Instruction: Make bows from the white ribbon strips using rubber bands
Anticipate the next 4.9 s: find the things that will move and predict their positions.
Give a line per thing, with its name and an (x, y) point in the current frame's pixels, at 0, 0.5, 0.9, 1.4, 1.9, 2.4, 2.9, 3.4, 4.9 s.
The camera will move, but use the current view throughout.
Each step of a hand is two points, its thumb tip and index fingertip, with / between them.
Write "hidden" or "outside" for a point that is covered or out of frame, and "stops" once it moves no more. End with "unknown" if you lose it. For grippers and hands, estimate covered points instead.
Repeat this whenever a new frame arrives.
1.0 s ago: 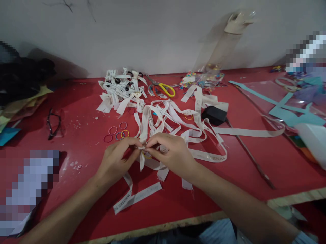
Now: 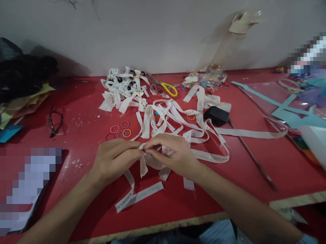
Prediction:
white ribbon bow with yellow rubber band: (143, 152) (144, 164) (144, 165) (142, 164) (145, 164) (145, 164) (145, 172) (144, 168) (145, 164)
left hand: (139, 152)/(142, 154) (141, 161)/(145, 161) (145, 161)/(147, 160) (143, 162)/(143, 167) (142, 163)/(146, 168) (142, 166)/(147, 164) (142, 172)/(143, 169) (138, 168)/(141, 163) (136, 168)/(142, 164)
right hand: (148, 151)/(144, 152) (147, 158)/(145, 160) (151, 164)/(146, 164) (152, 163)/(144, 163) (149, 158)/(147, 158) (146, 157)/(146, 157) (141, 162)/(146, 161) (146, 166)/(146, 163) (146, 162)/(150, 159)

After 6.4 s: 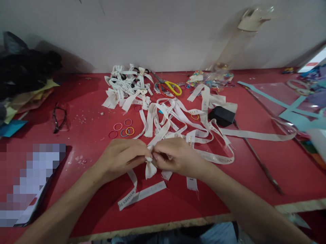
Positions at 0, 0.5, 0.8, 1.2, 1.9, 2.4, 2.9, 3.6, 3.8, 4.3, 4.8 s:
white ribbon bow with yellow rubber band: (150, 163) (149, 161) (150, 157) (151, 152) (154, 158) (153, 153) (153, 149) (151, 153) (151, 152) (155, 150) (148, 151)
left hand: (148, 157)/(149, 157) (148, 156)/(151, 157) (147, 152)/(148, 150) (147, 148)/(149, 144) (148, 157)/(151, 160) (149, 155)/(147, 159) (149, 153)/(149, 149) (146, 149)/(154, 145) (147, 147)/(153, 145) (150, 153)/(154, 151) (146, 147)/(138, 158)
right hand: (157, 155)/(161, 162) (154, 156)/(159, 160) (154, 154)/(157, 158) (156, 148)/(156, 154) (158, 158)/(156, 162) (159, 150)/(158, 157) (161, 147)/(158, 153) (158, 146)/(158, 152) (158, 144)/(159, 153) (156, 144)/(159, 154) (154, 146)/(158, 156)

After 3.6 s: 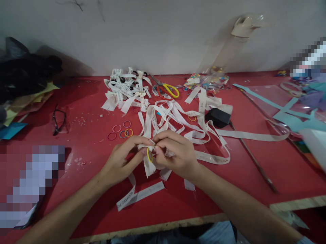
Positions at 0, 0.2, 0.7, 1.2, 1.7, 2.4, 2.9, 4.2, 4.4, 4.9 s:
left hand: (144, 150)/(152, 146) (145, 148)/(151, 146) (148, 154)/(152, 152) (144, 147)/(137, 158) (149, 154)/(149, 151) (150, 154)/(151, 149) (147, 142)/(146, 147) (145, 150)/(147, 148) (146, 150)/(147, 147) (142, 147)/(147, 147)
right hand: (156, 146)/(156, 153) (155, 145)/(156, 154) (154, 145)/(157, 155) (152, 146)/(156, 156) (151, 147)/(155, 157) (153, 145)/(156, 155) (152, 144)/(152, 153) (148, 144)/(151, 149) stops

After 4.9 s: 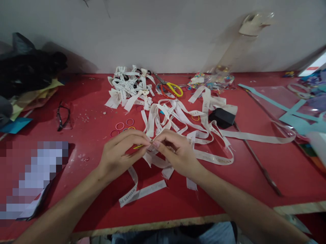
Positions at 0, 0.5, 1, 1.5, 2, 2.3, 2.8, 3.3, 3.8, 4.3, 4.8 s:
white ribbon bow with yellow rubber band: (150, 150) (148, 147) (150, 146) (147, 146) (148, 146) (146, 144) (149, 145) (152, 148) (150, 141) (149, 139) (148, 146)
left hand: (146, 145)/(150, 146) (144, 145)/(146, 144) (149, 146)/(150, 141) (146, 142)/(144, 142) (147, 142)/(144, 139) (146, 139)/(142, 136) (151, 149)/(154, 141) (154, 154)/(153, 151) (150, 142)/(146, 147) (150, 141)/(144, 145) (152, 151)/(152, 139)
right hand: (154, 142)/(153, 148) (154, 146)/(155, 150) (154, 146)/(150, 149) (152, 148)/(152, 155) (153, 145)/(157, 154) (152, 147)/(156, 156) (154, 140)/(153, 145) (149, 151)/(154, 157) (148, 150)/(153, 164) (152, 146)/(152, 153) (150, 147)/(152, 148)

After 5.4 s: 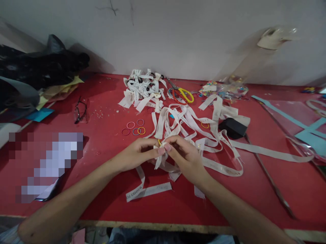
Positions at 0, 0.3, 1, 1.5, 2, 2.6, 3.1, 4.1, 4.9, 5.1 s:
white ribbon bow with yellow rubber band: (161, 151) (160, 158) (161, 138) (160, 140) (160, 140) (160, 145) (160, 150) stops
left hand: (166, 150)/(160, 158) (165, 159)/(159, 165) (161, 139)/(158, 151) (163, 144)/(156, 153) (160, 140)/(151, 151) (161, 144)/(156, 151) (157, 143)/(159, 143) (153, 141)/(159, 142) (156, 143)/(160, 145) (158, 144)/(161, 147)
right hand: (165, 144)/(163, 148) (163, 149)/(163, 153) (158, 149)/(162, 149) (158, 149)/(159, 145) (163, 152)/(162, 152) (165, 142)/(165, 148) (163, 144)/(164, 150) (166, 143)/(166, 150) (163, 148)/(170, 163) (161, 151)/(168, 166)

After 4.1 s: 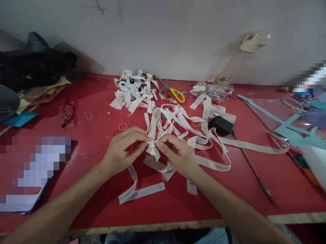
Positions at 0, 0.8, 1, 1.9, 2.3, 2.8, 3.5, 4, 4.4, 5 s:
left hand: (144, 142)/(151, 142) (148, 143)/(152, 146) (150, 145)/(153, 147) (150, 145)/(153, 147) (150, 146)/(153, 147) (150, 146)/(153, 147) (149, 146)/(155, 147) (150, 147)/(157, 147) stops
right hand: (157, 143)/(159, 151) (155, 148)/(162, 162) (153, 151)/(160, 166) (157, 145)/(156, 147) (157, 147)/(158, 148) (157, 146)/(157, 148) (157, 147)/(157, 149) (158, 149)/(157, 150) stops

